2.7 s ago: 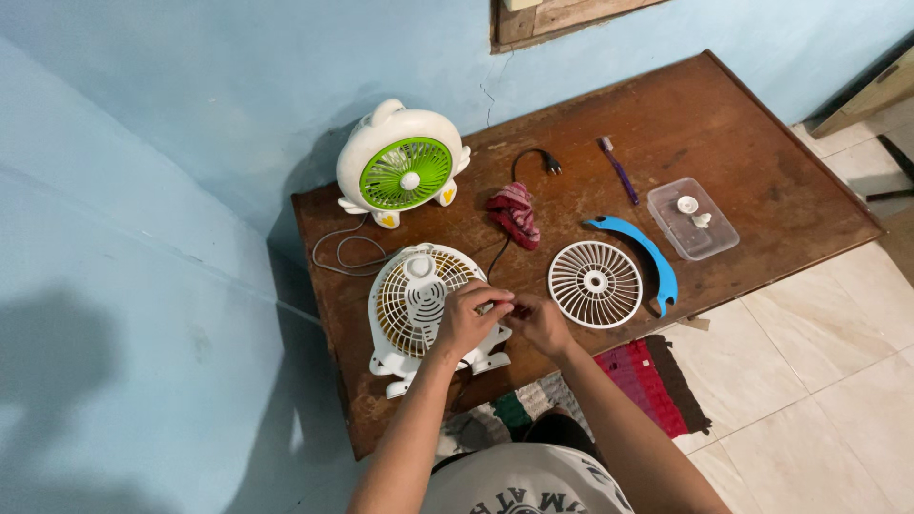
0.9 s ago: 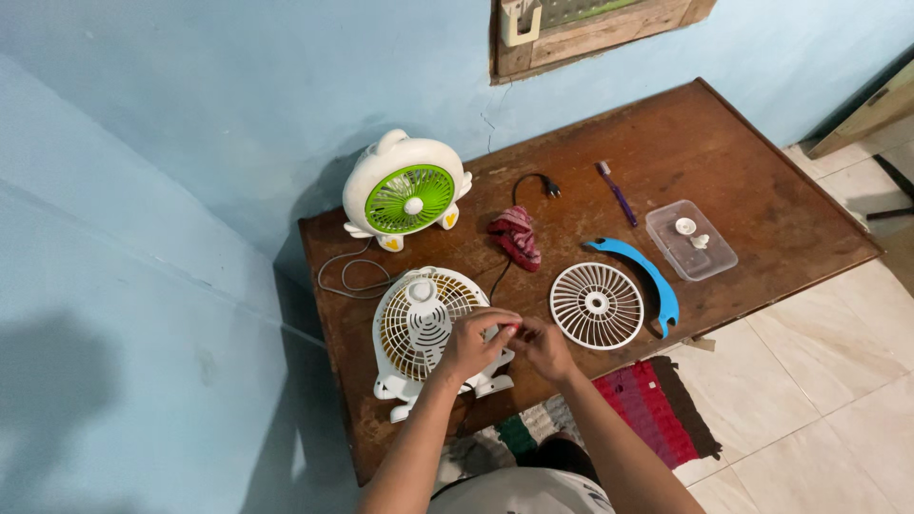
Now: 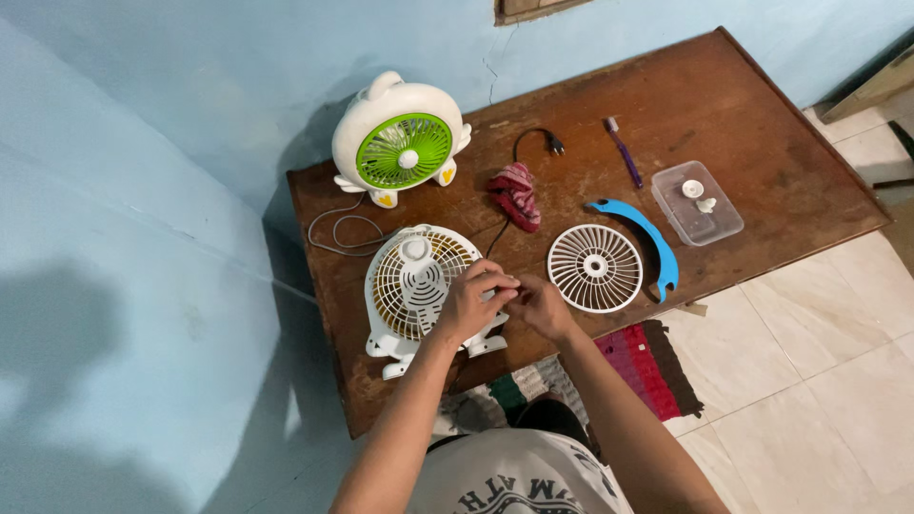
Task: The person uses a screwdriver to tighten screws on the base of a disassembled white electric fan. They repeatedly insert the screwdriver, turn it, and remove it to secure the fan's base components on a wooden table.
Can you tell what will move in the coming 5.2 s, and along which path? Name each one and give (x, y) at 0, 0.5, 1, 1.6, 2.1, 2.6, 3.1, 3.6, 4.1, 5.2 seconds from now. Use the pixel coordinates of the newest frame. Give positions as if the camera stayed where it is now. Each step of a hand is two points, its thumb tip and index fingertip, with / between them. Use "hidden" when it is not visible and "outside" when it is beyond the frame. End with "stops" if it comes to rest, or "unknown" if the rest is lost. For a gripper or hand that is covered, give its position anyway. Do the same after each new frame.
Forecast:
red and black screwdriver: (511, 294) (513, 294) (511, 292) (592, 274) (628, 252) (668, 231) (658, 214) (660, 202) (724, 175) (757, 192)
small metal screw: hidden hidden hidden hidden hidden hidden hidden (703, 208) (769, 161) (780, 183)
left hand: (515, 294)/(514, 284) (508, 292)/(515, 284) (508, 287)/(518, 282) (536, 286)/(545, 280) (623, 230)/(634, 232) (665, 215)/(672, 219) (657, 195)/(663, 201) (661, 189)/(666, 194) (735, 169)/(734, 173) (766, 195)/(768, 180)
right hand: (505, 305)/(507, 292) (501, 302)/(508, 288) (502, 303)/(509, 288) (582, 282)/(597, 269) (676, 271)/(669, 264) (720, 229)/(715, 219) (680, 238)/(672, 234) (698, 212)/(700, 210) (778, 168)/(776, 161) (798, 183)/(792, 178)

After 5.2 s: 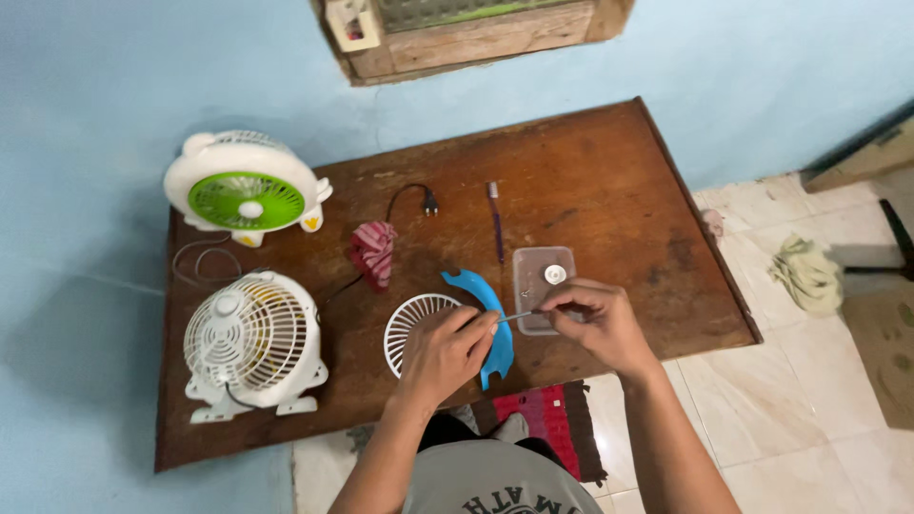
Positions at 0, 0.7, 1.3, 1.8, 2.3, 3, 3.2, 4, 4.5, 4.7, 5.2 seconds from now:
red and black screwdriver: (483, 324) (363, 389) (199, 481) (235, 427) (239, 387) (139, 409) (140, 407) (142, 407) (144, 410) (154, 411) (157, 412)
small metal screw: (536, 311) (416, 353) (251, 432) hidden hidden hidden hidden hidden hidden hidden hidden
left hand: (492, 329)/(496, 313) (373, 390)/(376, 374) (209, 471)/(218, 456) (206, 422)/(227, 416) (165, 439)/(176, 427) (110, 420)/(123, 400) (110, 423)/(122, 403) (114, 426)/(119, 401) (107, 426)/(105, 413) (121, 431)/(107, 419) (122, 433)/(110, 423)
right hand: (554, 316)/(547, 309) (426, 355)/(420, 349) (252, 437)/(253, 425) (261, 444)/(258, 420) (241, 397)/(250, 370) (140, 417)/(151, 394) (149, 415)/(157, 390) (165, 418)/(166, 392) (171, 416)/(180, 389) (176, 411)/(184, 395) (186, 411)/(194, 394)

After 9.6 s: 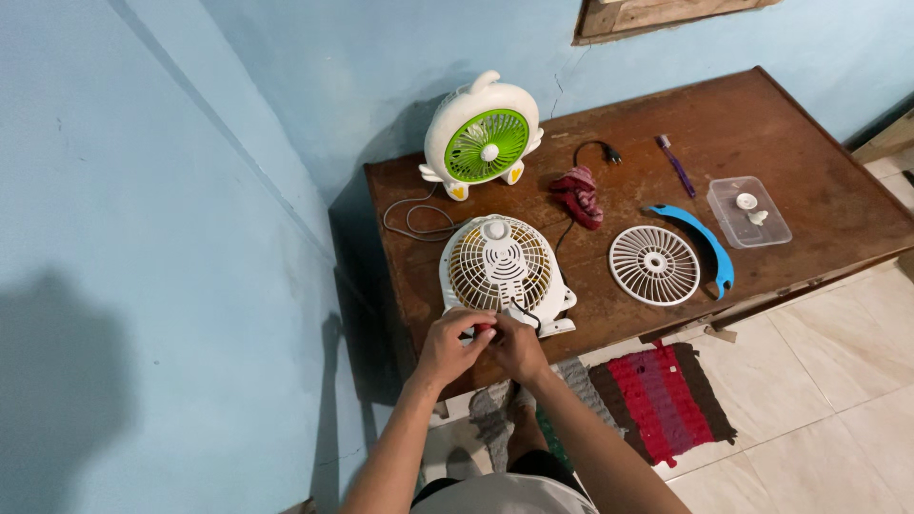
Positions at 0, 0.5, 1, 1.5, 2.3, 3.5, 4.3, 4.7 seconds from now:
left hand: (493, 331)/(492, 319) (493, 328)/(491, 318) (490, 332)/(491, 321) (490, 332)/(487, 320) (488, 328)/(484, 321) (470, 356)/(470, 346) stops

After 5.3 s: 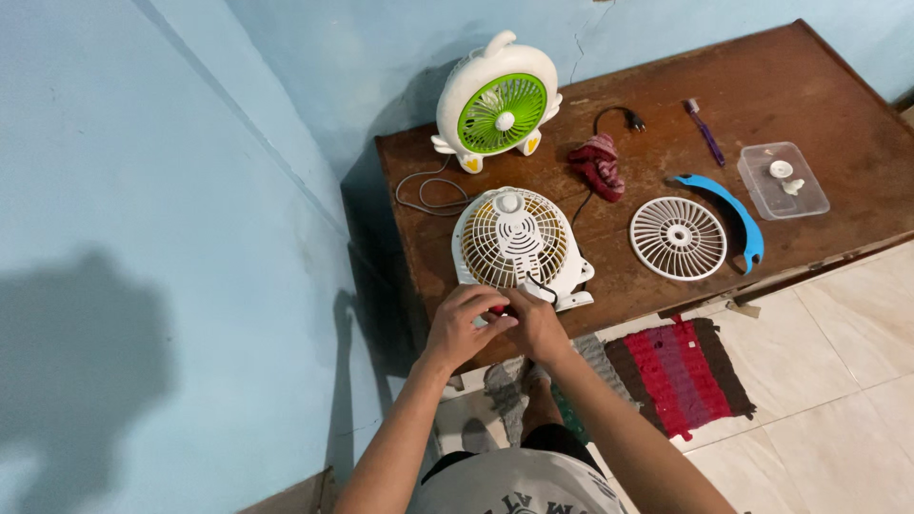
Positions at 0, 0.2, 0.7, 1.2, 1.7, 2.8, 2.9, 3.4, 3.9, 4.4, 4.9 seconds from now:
red and black screwdriver: (497, 308) (499, 312) (494, 316) (492, 305) (495, 308) (493, 310) (492, 311) (495, 311) (496, 282) (643, 294) (742, 229)
left hand: (509, 323)/(499, 306) (509, 309)/(500, 300) (497, 310)/(498, 302) (500, 310)/(492, 293) (497, 313)/(500, 296) (506, 317)/(495, 295) (505, 318)/(495, 295) (502, 325)/(500, 301) (489, 284)/(480, 268) (633, 316)/(628, 295) (744, 229)/(744, 224)
right hand: (492, 316)/(498, 295) (496, 325)/(503, 300) (507, 327)/(508, 321) (501, 320)/(507, 315) (503, 318)/(510, 315) (503, 321)/(510, 316) (502, 320)/(510, 316) (502, 324)/(510, 320) (512, 330)/(509, 319) (642, 305)/(634, 298) (802, 253)/(791, 247)

